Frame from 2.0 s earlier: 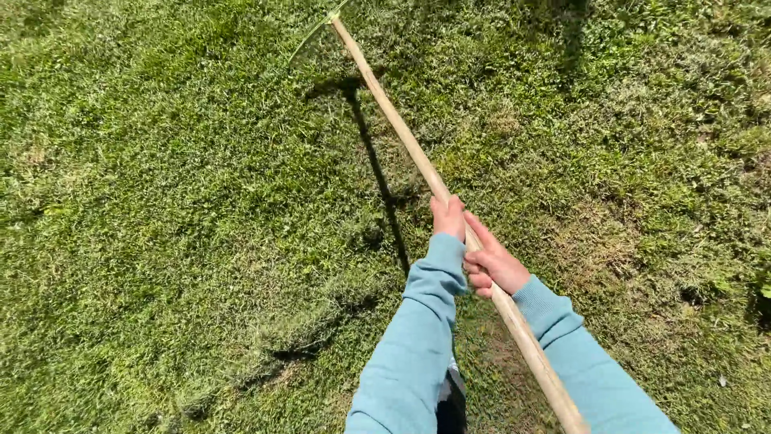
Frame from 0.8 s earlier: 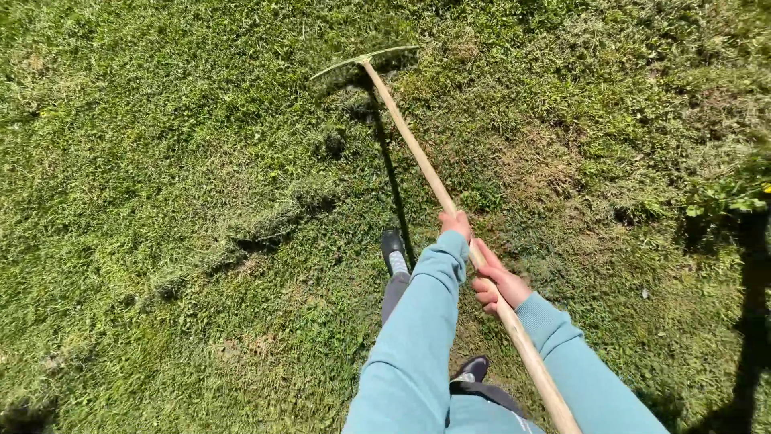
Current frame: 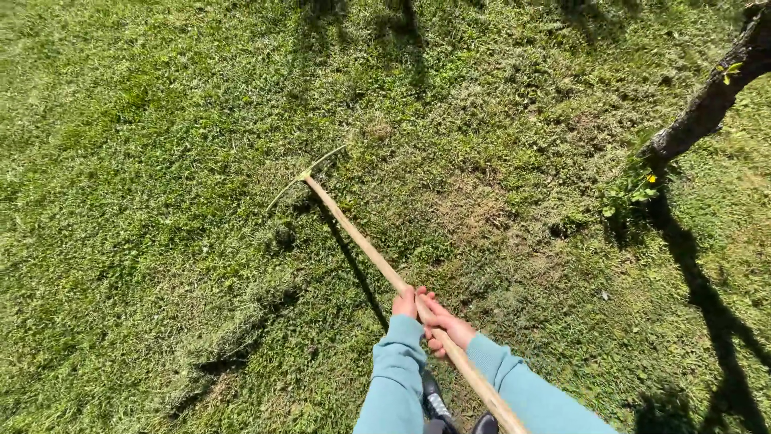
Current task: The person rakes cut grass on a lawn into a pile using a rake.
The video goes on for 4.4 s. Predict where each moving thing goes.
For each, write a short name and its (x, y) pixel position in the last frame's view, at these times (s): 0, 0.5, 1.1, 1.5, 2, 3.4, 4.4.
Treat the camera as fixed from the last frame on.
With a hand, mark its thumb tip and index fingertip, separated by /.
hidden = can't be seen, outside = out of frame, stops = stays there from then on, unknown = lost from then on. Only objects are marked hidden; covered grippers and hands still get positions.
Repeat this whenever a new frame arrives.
wooden-handled rake with green head: (385, 268) (394, 276) (454, 370) (462, 342) (462, 251) (531, 181) (507, 103)
left hand: (412, 288)/(417, 290) (418, 295)/(401, 292) (496, 393)/(473, 386) (503, 366)/(482, 363) (483, 272)/(464, 267) (558, 212)/(536, 215) (511, 137)/(501, 137)
right hand: (424, 320)/(421, 297) (438, 331)/(433, 310) outside/(521, 428) outside/(517, 395) (495, 320)/(494, 296) (561, 241)/(559, 219) (511, 136)/(513, 127)

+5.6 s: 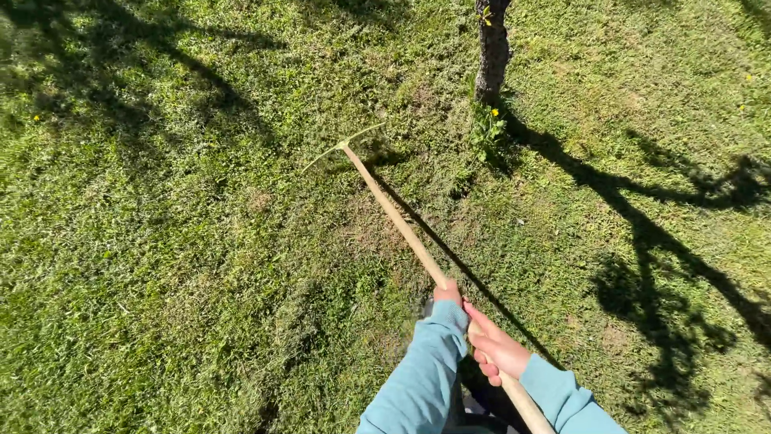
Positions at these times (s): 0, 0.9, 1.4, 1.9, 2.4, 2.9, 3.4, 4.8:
wooden-handled rake with green head: (422, 253) (402, 175) (483, 201) (542, 237) (549, 229) (560, 239) (625, 264) (472, 293)
left hand: (451, 278)/(448, 288) (430, 182)/(424, 193) (501, 209)/(500, 213) (581, 256)/(573, 266) (590, 246)/(586, 259) (585, 255)/(591, 264) (628, 273)/(626, 279) (469, 297)/(466, 295)
right hand: (471, 333)/(465, 303) (433, 195)/(427, 182) (544, 238)/(539, 236) (652, 287)/(627, 265) (639, 276)/(617, 253) (628, 275)/(614, 263) (739, 306)/(721, 304) (555, 305)/(533, 293)

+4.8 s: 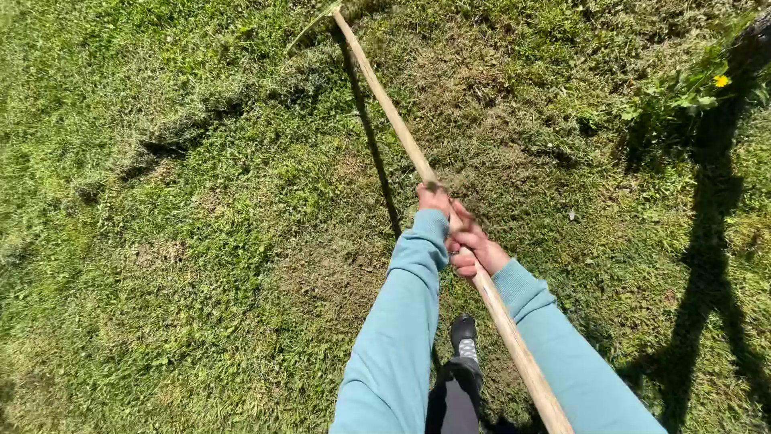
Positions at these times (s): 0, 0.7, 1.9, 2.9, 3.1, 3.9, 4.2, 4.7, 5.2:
wooden-handled rake with green head: (423, 166) (449, 299) (299, 213) (355, 343) (363, 404) (235, 330) (188, 272) (182, 285) (234, 406)
clump of cut grass: (181, 128) (181, 128) (181, 128) (181, 128) (181, 128) (181, 128) (181, 128) (63, 207) (108, 306)
left hand: (431, 186)/(431, 183) (479, 319)/(460, 303) (313, 246)/(314, 238) (395, 352)/(377, 342) (405, 413)/(402, 411) (288, 334)/(290, 324) (203, 283)/(208, 271) (204, 304)/(193, 286) (269, 414)/(253, 394)
right hand: (454, 233)/(454, 207) (494, 418)/(495, 373) (336, 264)/(338, 234) outside/(395, 431) outside outside/(255, 399) (200, 317)/(209, 282) (212, 355)/(223, 321) outside

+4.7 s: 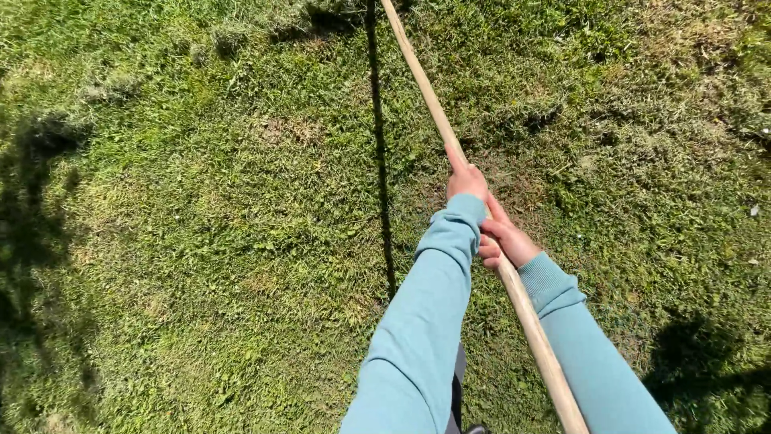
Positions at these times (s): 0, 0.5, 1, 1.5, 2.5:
wooden-handled rake with green head: (452, 142) (465, 291) (468, 388) (365, 270) (314, 228)
clump of cut grass: (337, 12) (363, 141) (379, 262) (348, 210) (348, 210)
left hand: (466, 171)/(446, 151) (484, 312)/(463, 288) outside/(477, 415) (395, 306)/(369, 276) (343, 247)/(325, 228)
right hand: (480, 226)/(485, 195) (496, 391)/(501, 354) outside (394, 379)/(408, 324) (322, 307)/(332, 274)

